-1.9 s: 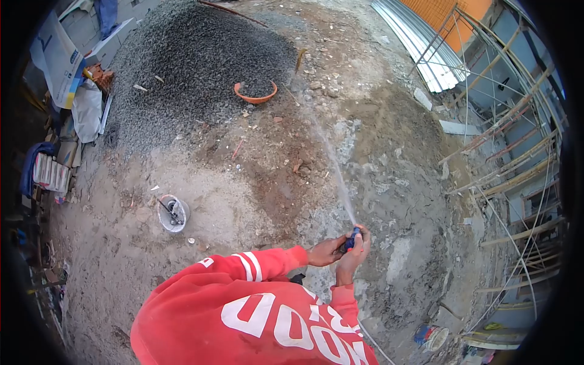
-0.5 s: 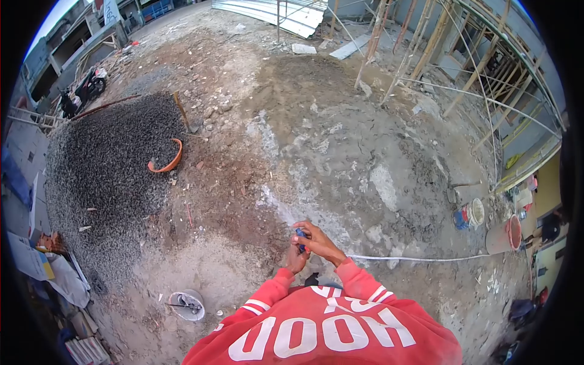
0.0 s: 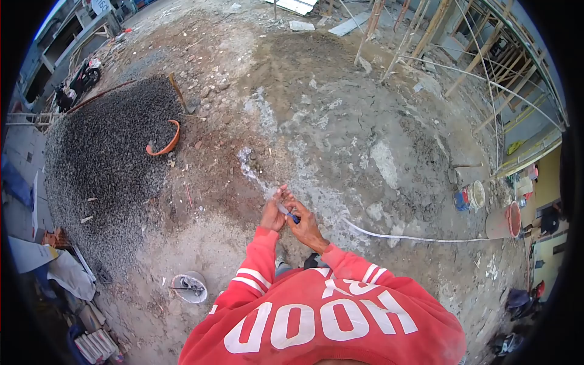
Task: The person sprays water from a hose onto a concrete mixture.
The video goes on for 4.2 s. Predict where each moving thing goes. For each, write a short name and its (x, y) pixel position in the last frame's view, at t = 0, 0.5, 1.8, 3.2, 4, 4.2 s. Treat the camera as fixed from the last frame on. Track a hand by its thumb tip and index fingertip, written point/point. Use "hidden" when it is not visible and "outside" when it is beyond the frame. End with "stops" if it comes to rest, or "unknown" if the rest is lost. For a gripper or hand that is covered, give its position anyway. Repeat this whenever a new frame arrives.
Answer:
water hose with blue nozzle: (293, 217) (302, 212) (330, 205) (373, 225) (378, 255) (369, 258)
left hand: (278, 192)/(284, 187) (249, 245)/(253, 247) (253, 263)/(253, 265) (251, 252)/(251, 255) (246, 253)/(246, 254) (246, 251)/(246, 253)
right hand: (290, 215)/(291, 204) (297, 208)/(297, 206) (326, 202)/(327, 201) (367, 221)/(368, 219) (376, 251)/(378, 251) (368, 253)/(370, 252)

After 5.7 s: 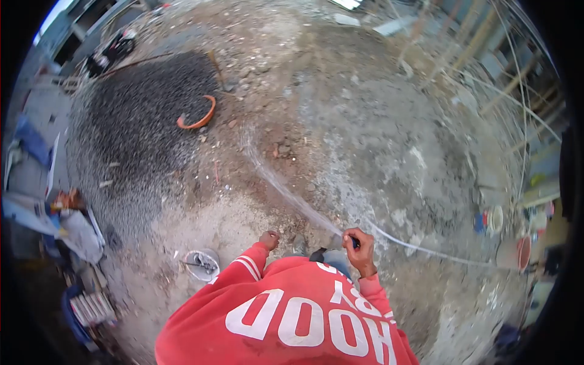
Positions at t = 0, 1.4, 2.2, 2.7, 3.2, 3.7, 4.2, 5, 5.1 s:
water hose with blue nozzle: (354, 242) (320, 251) (314, 253) (322, 250) (332, 240) (355, 224) (369, 215) (384, 216) (383, 213)
left hand: (277, 233)/(276, 235) (275, 245)/(274, 248) (277, 250)/(277, 252) (278, 250)/(278, 252) (296, 248)/(294, 245) (363, 234)/(358, 226) (373, 226)/(363, 221) (347, 202)/(345, 197) (346, 198)/(343, 194)
right hand: (345, 239)/(344, 238) (319, 244)/(317, 245) (312, 247)/(311, 247) (322, 244)/(319, 243) (330, 234)/(329, 234) (363, 220)/(361, 213) (380, 224)/(382, 217) (381, 221)/(380, 211) (381, 217)/(381, 211)

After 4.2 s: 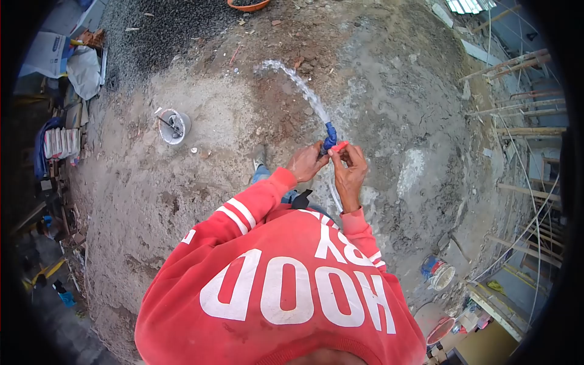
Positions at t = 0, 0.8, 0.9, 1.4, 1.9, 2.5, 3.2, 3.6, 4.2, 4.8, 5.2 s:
water hose with blue nozzle: (329, 140) (342, 149) (344, 147) (343, 133) (354, 146) (360, 157) (366, 154) (400, 172) (399, 170) (406, 170) (411, 167)
left hand: (328, 157)/(323, 148) (319, 117)/(320, 111) (320, 112)/(320, 108) (329, 119)/(326, 120) (348, 168)/(350, 152) (347, 165)/(346, 156) (321, 164)/(321, 153) (247, 191)/(247, 190) (273, 175)/(271, 173) (252, 188)/(251, 189) (259, 182)/(259, 181)
right hand: (333, 153)/(339, 147) (337, 151)/(342, 142) (339, 148)/(343, 142) (341, 132)/(343, 126) (362, 135)/(358, 128) (372, 142)/(360, 147) (377, 141)/(369, 150) (417, 163)/(406, 169) (416, 159)/(406, 166) (420, 162)/(413, 166) (427, 159)/(419, 163)

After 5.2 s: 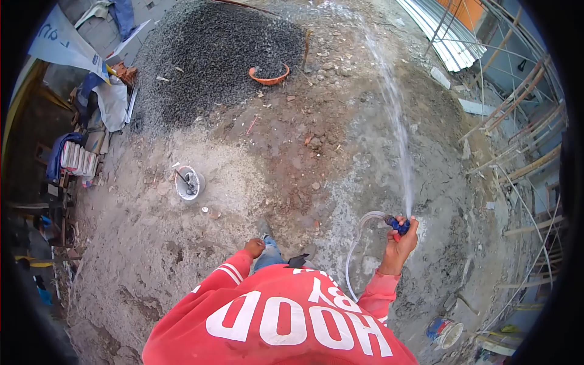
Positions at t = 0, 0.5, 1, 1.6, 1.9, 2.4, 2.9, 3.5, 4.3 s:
water hose with blue nozzle: (400, 226) (383, 231) (371, 237) (376, 231) (376, 223) (372, 220) (368, 221) (365, 226) (362, 229)
right hand: (414, 217)/(407, 222) (397, 222)/(390, 227) (385, 227)/(377, 232) (389, 222)/(383, 226) (389, 214)/(383, 219) (385, 209)/(379, 215) (382, 210)/(376, 213) (378, 216)/(372, 220) (374, 218)/(369, 222)

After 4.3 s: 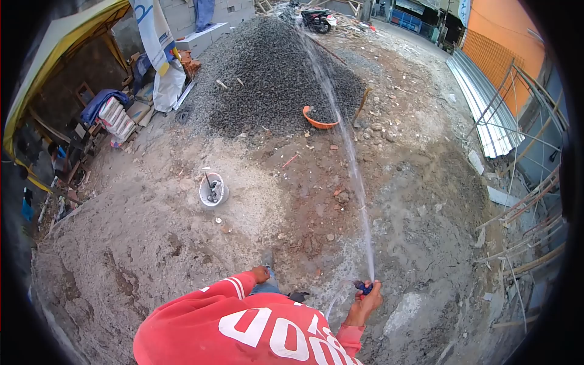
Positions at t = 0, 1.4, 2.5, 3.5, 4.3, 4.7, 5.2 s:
water hose with blue nozzle: (365, 287) (355, 292) (362, 295) (376, 294) stops
right hand: (379, 281)/(373, 283) (367, 283)/(361, 288) (374, 288)/(368, 291) (391, 288)/(385, 290) stops

